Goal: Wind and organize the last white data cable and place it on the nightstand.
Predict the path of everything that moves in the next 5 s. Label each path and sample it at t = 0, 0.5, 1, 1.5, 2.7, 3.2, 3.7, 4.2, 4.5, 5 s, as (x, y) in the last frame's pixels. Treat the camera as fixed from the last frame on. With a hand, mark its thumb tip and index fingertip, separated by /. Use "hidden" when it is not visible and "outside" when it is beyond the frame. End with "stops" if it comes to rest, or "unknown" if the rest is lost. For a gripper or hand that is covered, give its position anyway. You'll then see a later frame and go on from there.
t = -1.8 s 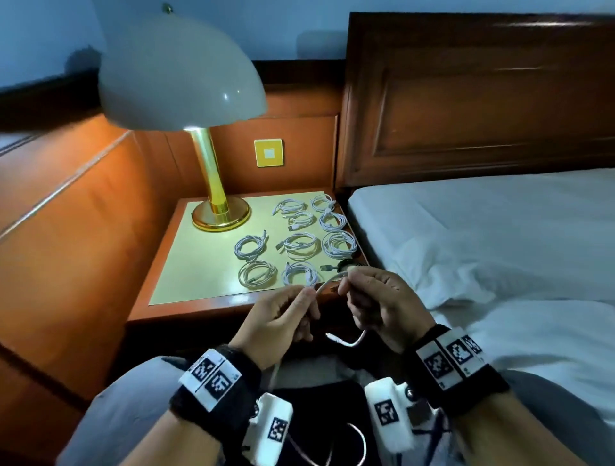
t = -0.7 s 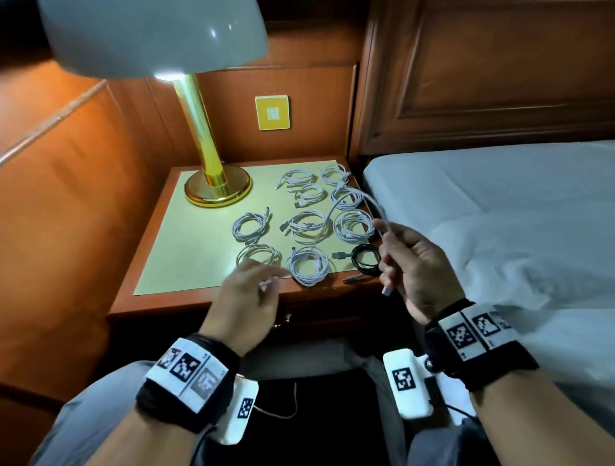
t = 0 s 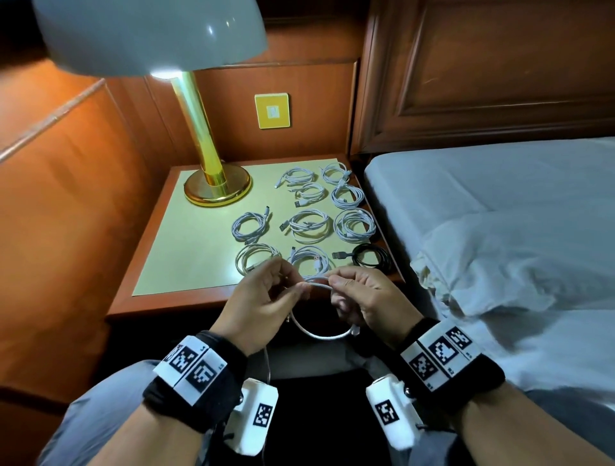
long white data cable: (322, 309) (304, 290) (307, 293) (317, 289) (320, 290) (369, 225) (355, 244) (356, 231) (371, 217) (361, 229)
left hand: (306, 284)/(298, 285) (287, 267)/(291, 267) (288, 262)/(289, 266) (298, 256)/(298, 263) (307, 264)/(310, 260) (275, 280)/(291, 268) (320, 290)/(326, 285) (316, 298)/(320, 292) (300, 275)/(307, 260) (263, 253)/(264, 246)
right hand: (328, 277)/(318, 288) (333, 285)/(323, 281) (323, 298)/(319, 283) (333, 286)/(335, 283) (345, 274)/(340, 289) (412, 226)/(404, 230) (357, 262)/(345, 273) (379, 248)/(369, 258) (406, 237)/(406, 244) (398, 250)/(410, 256)

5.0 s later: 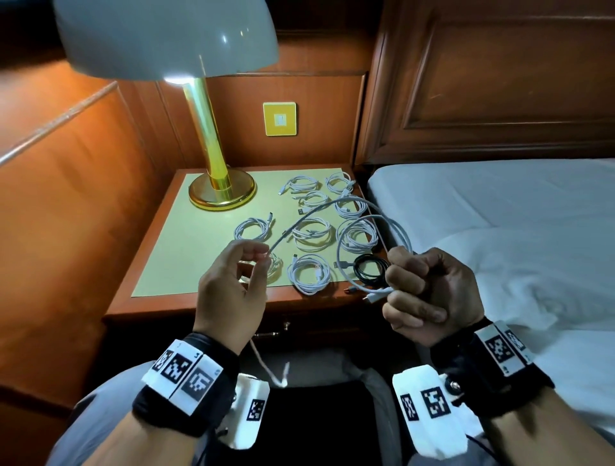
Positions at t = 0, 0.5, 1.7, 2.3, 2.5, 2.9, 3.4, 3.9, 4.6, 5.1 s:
long white data cable: (365, 240) (374, 248) (335, 300) (332, 307) (330, 297) (343, 281) (319, 287) (326, 282) (319, 259) (308, 243)
left hand: (266, 260)/(267, 252) (304, 307)/(326, 293) (305, 289)/(320, 262) (304, 301)/(322, 258) (310, 285)/(319, 251) (289, 272)/(292, 261) (296, 264)/(311, 270) (318, 287)/(316, 292) (298, 258)/(308, 254) (283, 238)/(293, 236)
right hand: (402, 263)/(414, 269) (401, 260)/(410, 267) (364, 258)/(376, 291) (346, 275)/(341, 298) (360, 263)/(367, 290) (382, 251)/(391, 281) (358, 261)/(360, 291) (370, 258)/(363, 286) (352, 254)/(337, 277) (339, 259)/(331, 258)

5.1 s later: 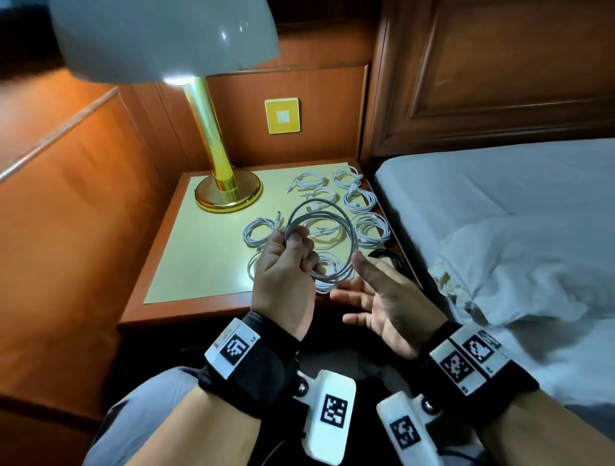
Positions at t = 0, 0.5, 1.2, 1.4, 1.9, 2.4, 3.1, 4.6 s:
long white data cable: (322, 241) (342, 264) (357, 268) (356, 271) (343, 280) (341, 284) (345, 289) (346, 268)
left hand: (295, 238)/(306, 235) (315, 256)/(330, 253) (323, 261)/(327, 235) (322, 263)/(329, 241) (313, 256)/(322, 241) (315, 262)/(332, 248) (318, 259)/(339, 246) (317, 270)/(329, 268)
right hand: (355, 256)/(345, 256) (357, 258)/(357, 254) (371, 258)/(392, 241) (371, 257)/(390, 231) (353, 275)/(347, 263) (359, 284)/(373, 265) (357, 277)/(352, 273) (367, 270)/(381, 266)

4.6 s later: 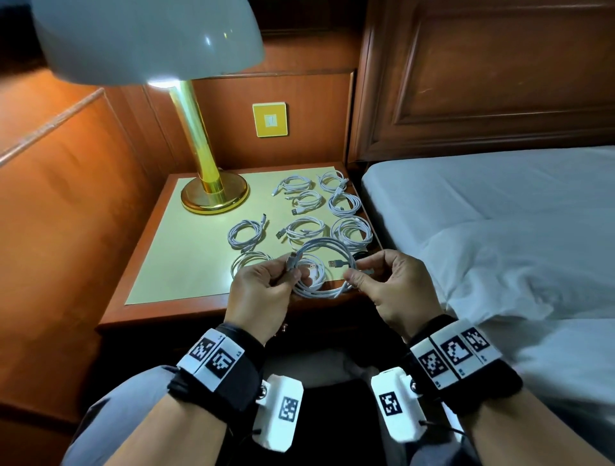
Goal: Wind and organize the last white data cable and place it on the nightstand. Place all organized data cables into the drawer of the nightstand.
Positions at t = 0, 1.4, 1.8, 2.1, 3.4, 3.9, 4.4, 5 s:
long white data cable: (322, 268) (195, 269) (188, 271) stops
left hand: (296, 271)/(308, 269) (172, 276)/(181, 270) (173, 280)/(163, 291) (173, 278)/(146, 285) (217, 326)/(210, 329) (234, 349)/(230, 348) (273, 358)/(265, 335) (293, 365)/(273, 351)
right hand: (344, 271)/(357, 267) (217, 259)/(218, 256) (203, 256)/(213, 256) (205, 260)/(215, 259) (284, 330)/(294, 318) (307, 354)/(314, 342) (293, 345)/(299, 327) (296, 335)/(301, 312)

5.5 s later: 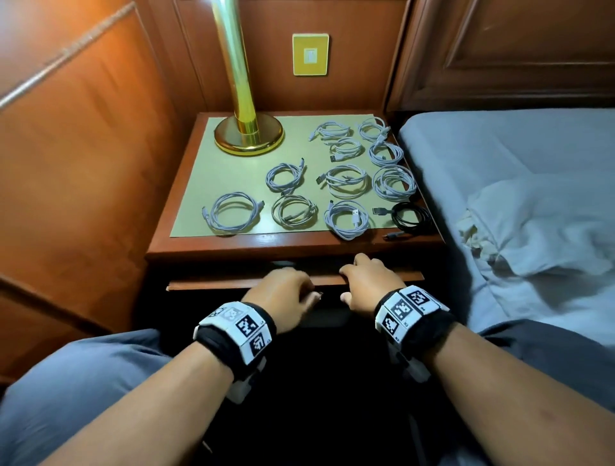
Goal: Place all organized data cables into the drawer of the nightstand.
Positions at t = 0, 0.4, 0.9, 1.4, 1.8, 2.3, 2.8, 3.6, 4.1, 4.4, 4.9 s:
long white data cable: (233, 212) (233, 212) (233, 212) (233, 212) (240, 209) (218, 231) (212, 299) (236, 312) (230, 320) stops
coiled beige cable: (294, 211) (294, 211) (294, 211) (294, 211) (286, 208) (269, 233) (287, 300) (279, 311) (267, 325) stops
wooden nightstand drawer: (298, 286) (300, 292) (301, 314) (302, 325) stops
left hand: (316, 292)/(310, 284) (281, 302)/(267, 288) (280, 350)/(262, 343) (245, 233)/(224, 214) (262, 228)/(231, 199) (241, 248)/(213, 231) (232, 315)/(209, 300) (236, 326)/(217, 294) (260, 266)/(240, 261) (346, 223)/(316, 200) (369, 233)/(334, 211)
right hand: (340, 294)/(343, 271) (340, 300)/(344, 283) (346, 351)/(359, 341) (292, 237)/(306, 209) (271, 226)/(299, 211) (254, 251)/(278, 236) (265, 321)/(292, 307) (259, 310)/(287, 298) (305, 271)/(312, 269) (390, 230)/(418, 206) (387, 225)/(416, 209)

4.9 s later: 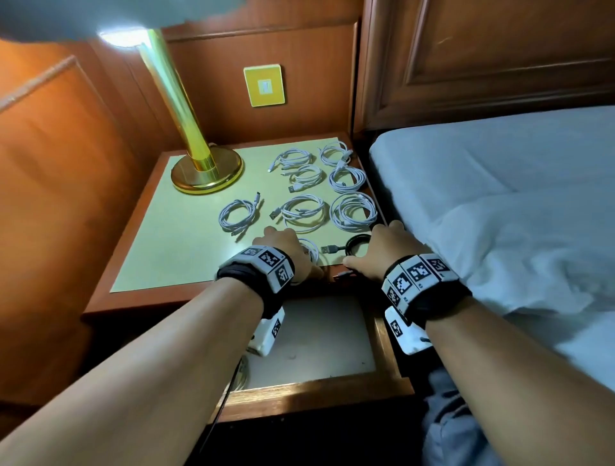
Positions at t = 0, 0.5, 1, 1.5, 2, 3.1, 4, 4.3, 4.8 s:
coiled white USB cable: (306, 254) (281, 271) (282, 272) (281, 294) (263, 344) (282, 364) stops
coiled black USB cable: (361, 247) (359, 258) (356, 265) (341, 279) (328, 333) (326, 338) (335, 359) stops
small coiled gray-white cable: (238, 215) (238, 215) (238, 215) (238, 215) (238, 215) (238, 215) (238, 215) (238, 218) (200, 267)
loosely coiled white USB cable: (301, 211) (301, 211) (301, 211) (301, 211) (301, 211) (301, 211) (301, 211) (299, 210) (272, 253)
left hand: (325, 271)/(289, 248) (295, 294)/(272, 261) (293, 294)/(274, 258) (294, 319)/(283, 281) (278, 368)/(261, 335) (283, 374)/(281, 340) (238, 243)/(231, 211) (243, 247)/(240, 227) (190, 282)/(192, 267)
right hand: (342, 261)/(377, 238) (330, 282)/(364, 245) (344, 289)/(361, 251) (328, 307)/(341, 268) (320, 356)/(328, 321) (322, 351)/(338, 338) (304, 248)/(310, 216) (302, 232)/(305, 224) (275, 279)/(277, 258)

